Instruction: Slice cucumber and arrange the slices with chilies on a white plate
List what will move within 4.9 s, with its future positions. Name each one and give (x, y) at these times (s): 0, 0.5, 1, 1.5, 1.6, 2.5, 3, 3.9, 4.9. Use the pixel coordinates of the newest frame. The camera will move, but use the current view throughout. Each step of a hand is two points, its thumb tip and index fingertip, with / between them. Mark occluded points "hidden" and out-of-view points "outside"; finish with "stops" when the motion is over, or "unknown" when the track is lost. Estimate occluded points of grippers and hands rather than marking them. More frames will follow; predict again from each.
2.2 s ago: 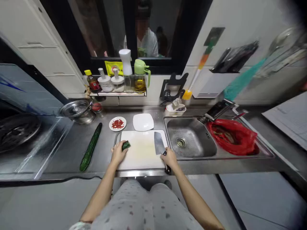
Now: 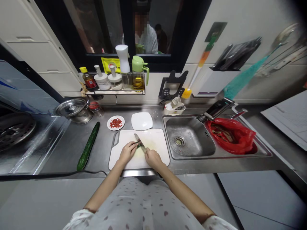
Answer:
right hand: (147, 153)/(146, 152) (147, 154)/(146, 153) (150, 158)/(148, 156) (151, 159)/(149, 157) (150, 158)/(148, 156) (148, 155)/(146, 153) (145, 151)/(144, 149) stops

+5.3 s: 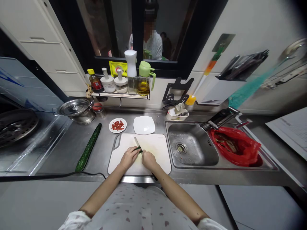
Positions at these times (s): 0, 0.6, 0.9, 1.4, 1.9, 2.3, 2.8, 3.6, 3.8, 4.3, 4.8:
kitchen knife with black handle: (141, 149) (139, 146) (139, 146) (138, 146) (143, 154) (143, 156) (146, 152) (152, 156) (152, 156) (153, 152) (154, 152)
short cut cucumber piece: (135, 151) (136, 151) (135, 151) (135, 152) (135, 152) (132, 152) (130, 153) (127, 156) stops
thin round cucumber slice: hidden hidden hidden hidden hidden hidden hidden (148, 150) (148, 149) (125, 138) (124, 136)
left hand: (138, 153)/(141, 150) (138, 153)/(141, 150) (138, 153)/(141, 150) (138, 153)/(141, 150) (139, 153)/(141, 150) (135, 153)/(138, 149) (132, 154)/(135, 150) (149, 150)/(149, 148) (148, 147)/(147, 146) (124, 138)/(123, 137) (122, 136)/(123, 135)
right hand: (145, 155)/(143, 153) (144, 154)/(142, 151) (144, 153)/(142, 151) (144, 155)/(142, 152) (147, 161)/(146, 159) (150, 163)/(147, 161) (152, 160)/(151, 159) (153, 160)/(153, 154) (154, 160)/(154, 155) (160, 159)/(160, 155) (161, 160)/(161, 156)

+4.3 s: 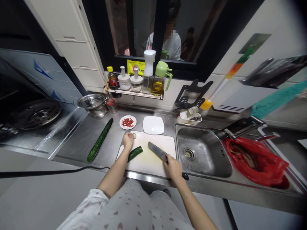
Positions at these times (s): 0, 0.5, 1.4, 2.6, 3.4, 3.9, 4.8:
kitchen knife with black handle: (160, 153) (161, 153) (160, 153) (151, 151) (147, 153) (147, 154) (145, 151)
left hand: (133, 135)/(132, 134) (131, 133)/(131, 132) (133, 134)/(132, 131) (141, 153)/(143, 150) stops
right hand: (166, 161)/(167, 157) (168, 162)/(168, 158) (166, 159)/(166, 158) (154, 157)/(154, 158) (150, 158)/(150, 159) (151, 161)/(150, 160) (148, 157)/(147, 157)

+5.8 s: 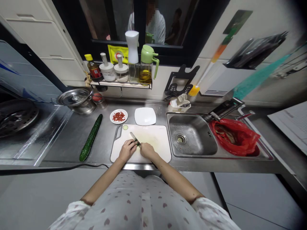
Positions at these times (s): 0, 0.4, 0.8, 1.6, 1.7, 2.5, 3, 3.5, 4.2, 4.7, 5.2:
kitchen knife with black handle: (138, 142) (139, 145) (139, 144) (139, 144) (140, 147) (152, 153) (156, 145) (156, 144) (155, 144) (153, 144) (145, 145)
thin round cucumber slice: hidden (139, 142) (139, 142) (139, 142) (139, 142) (139, 142) (140, 141) (136, 133) (129, 127) stops
left hand: (136, 145)/(138, 143) (136, 145)/(138, 143) (136, 145)/(138, 142) (136, 145)/(138, 143) (136, 146)/(138, 143) (135, 145)/(135, 142) (140, 142)/(140, 140) (137, 132)/(136, 133) (127, 126)/(126, 127) (127, 130)/(127, 129) (132, 143)/(133, 142)
right hand: (142, 148)/(140, 147) (144, 151)/(143, 151) (143, 150)/(142, 149) (143, 150)/(142, 150) (145, 153)/(143, 152) (158, 161)/(158, 162) (161, 154)/(161, 155) (160, 151)/(160, 153) (159, 151)/(159, 152) (158, 152)/(158, 153) (150, 151)/(150, 151)

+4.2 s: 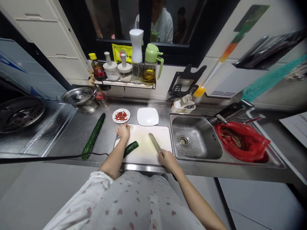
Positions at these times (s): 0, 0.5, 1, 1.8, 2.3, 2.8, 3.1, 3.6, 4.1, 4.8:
kitchen knife with black handle: (156, 145) (155, 145) (146, 146) (144, 144) (143, 145) (143, 146) (144, 147) (145, 149) (143, 147) (144, 150)
left hand: (129, 126)/(128, 127) (129, 130)/(129, 129) (134, 143)/(135, 142) (137, 146)/(139, 143) stops
right hand: (161, 153)/(161, 154) (159, 153)/(159, 154) (151, 152)/(151, 153) (148, 151)/(148, 151) (148, 151)/(148, 152) (148, 153)/(148, 153) (150, 155)/(149, 154) (151, 157)/(150, 156) (148, 153)/(147, 152) (151, 157)/(149, 156)

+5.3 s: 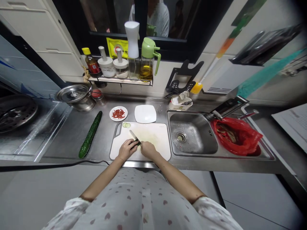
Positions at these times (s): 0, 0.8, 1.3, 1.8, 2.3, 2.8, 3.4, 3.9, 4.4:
kitchen knife with black handle: (138, 141) (137, 141) (139, 143) (137, 141) (136, 139) (136, 139) (142, 148) (138, 144) (137, 141)
right hand: (143, 146)/(141, 145) (142, 146)/(141, 145) (145, 149)/(143, 149) (142, 146)/(140, 144) (141, 146)/(139, 144) (141, 146)/(140, 145) (148, 155)/(147, 154) (144, 148)/(142, 148) (142, 147)/(141, 146)

